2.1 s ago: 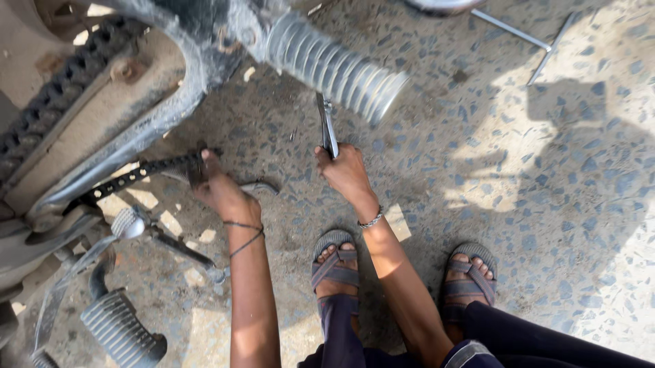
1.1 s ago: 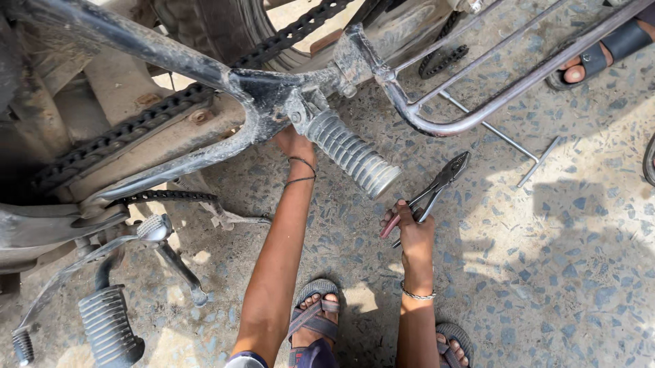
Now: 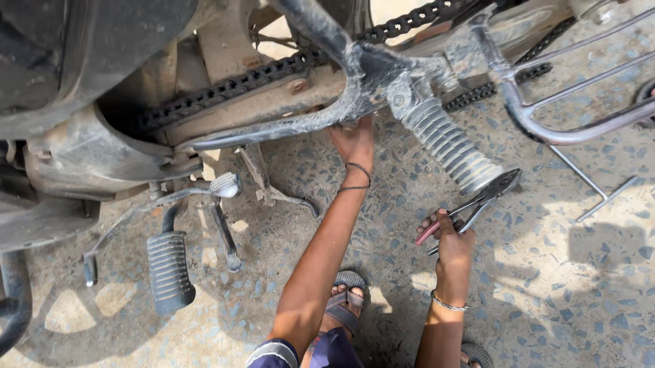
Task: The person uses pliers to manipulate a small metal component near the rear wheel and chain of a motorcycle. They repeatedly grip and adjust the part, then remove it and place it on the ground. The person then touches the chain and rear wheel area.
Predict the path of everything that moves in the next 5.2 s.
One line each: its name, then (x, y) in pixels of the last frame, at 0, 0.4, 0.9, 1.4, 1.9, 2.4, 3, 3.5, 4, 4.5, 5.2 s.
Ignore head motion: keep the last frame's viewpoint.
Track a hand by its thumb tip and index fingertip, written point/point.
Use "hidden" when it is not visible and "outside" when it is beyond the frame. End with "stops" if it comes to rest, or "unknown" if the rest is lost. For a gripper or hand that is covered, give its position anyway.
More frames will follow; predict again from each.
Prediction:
pliers with one red handle: (475, 204) (479, 213) (499, 225) (501, 228) (499, 227) (500, 229) (500, 234) (498, 236) (497, 235) (494, 236) (487, 234)
black drive chain: (256, 80) (539, 97) stops
motorcycle rear wheel: (338, 22) (338, 22) (338, 22) (338, 22) (338, 22) (338, 22) outside (375, 8) (369, 12) (382, 13) (384, 13)
left hand: (369, 102)/(349, 97) (401, 165)/(398, 164) (424, 198)/(424, 196) (421, 208)/(422, 206) (410, 206)/(412, 203) (377, 182)/(369, 174) (345, 82)/(336, 90) (343, 83)/(329, 78) (343, 85)/(330, 77) (338, 88)/(326, 78) (343, 109)/(331, 97)
right hand: (442, 212)/(435, 215) (447, 217)/(437, 220) (467, 225)/(460, 224) (469, 225)/(459, 226) (468, 226)/(457, 227) (469, 228)/(458, 228) (470, 231)/(460, 233) (469, 233)/(458, 233) (468, 233)/(457, 234) (467, 233)/(456, 234) (462, 235)/(452, 236)

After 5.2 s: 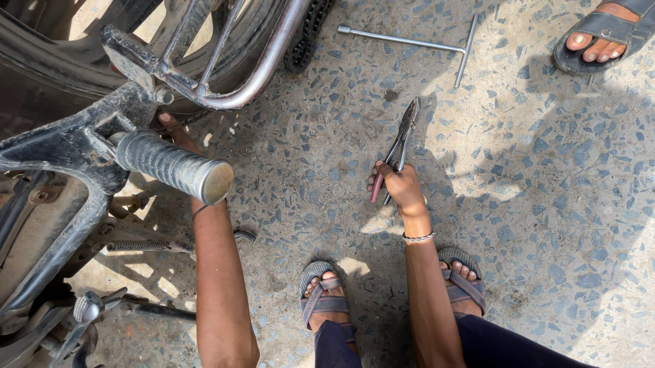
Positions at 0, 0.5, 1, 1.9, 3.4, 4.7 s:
pliers with one red handle: (398, 148) (402, 143) (407, 132) (395, 134) stops
motorcycle rear wheel: (113, 46) outside outside outside outside outside
left hand: (202, 135)/(188, 130) (190, 119)/(176, 117) (204, 101)/(195, 104) (200, 114)/(193, 114) (168, 83)/(144, 72) (171, 84)/(150, 74)
right hand: (381, 164)/(375, 170) (385, 155)/(379, 160) (389, 146)/(385, 152) (378, 149)/(376, 156) (381, 150)/(376, 158) (380, 153)/(377, 162)

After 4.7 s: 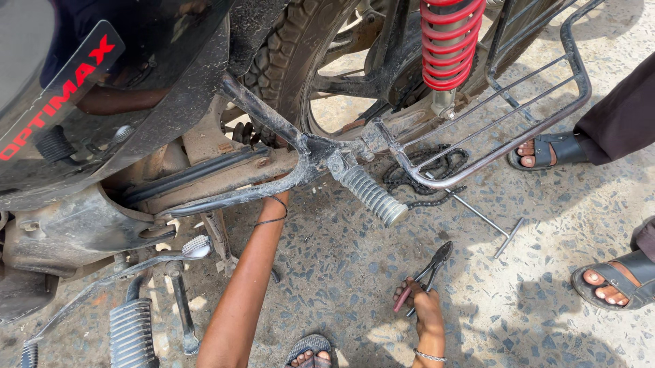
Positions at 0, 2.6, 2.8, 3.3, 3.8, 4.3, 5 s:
pliers with one red handle: (427, 274) hidden hidden hidden hidden hidden (406, 303)
motorcycle rear wheel: (389, 66) (404, 51) (404, 51) (404, 51) (404, 51) (404, 51) (389, 70)

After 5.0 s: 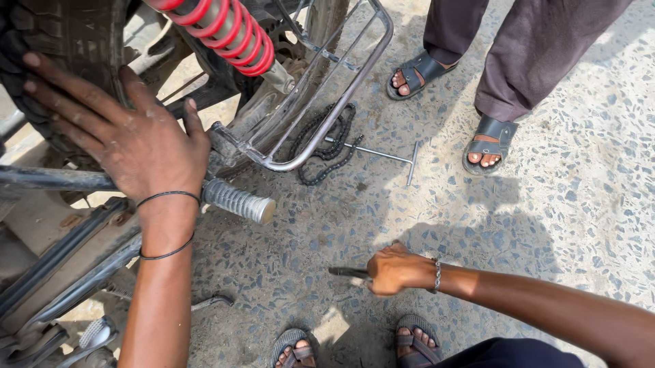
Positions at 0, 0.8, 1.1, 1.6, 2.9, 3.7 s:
pliers with one red handle: (351, 273) (333, 260) stops
motorcycle rear wheel: (194, 72) (201, 32) (184, 27) (194, 38) (196, 43) (193, 66)
left hand: (178, 123)/(123, 99) (182, 113)/(131, 108) (185, 102)/(121, 84) (149, 78)/(95, 40) (196, 112)/(143, 90) (212, 130)/(181, 153)
right hand: (378, 284)/(386, 286) (373, 268)/(377, 253) (359, 238)/(360, 225) (364, 299)/(365, 287) (359, 309)/(368, 297) (395, 170)/(392, 169)

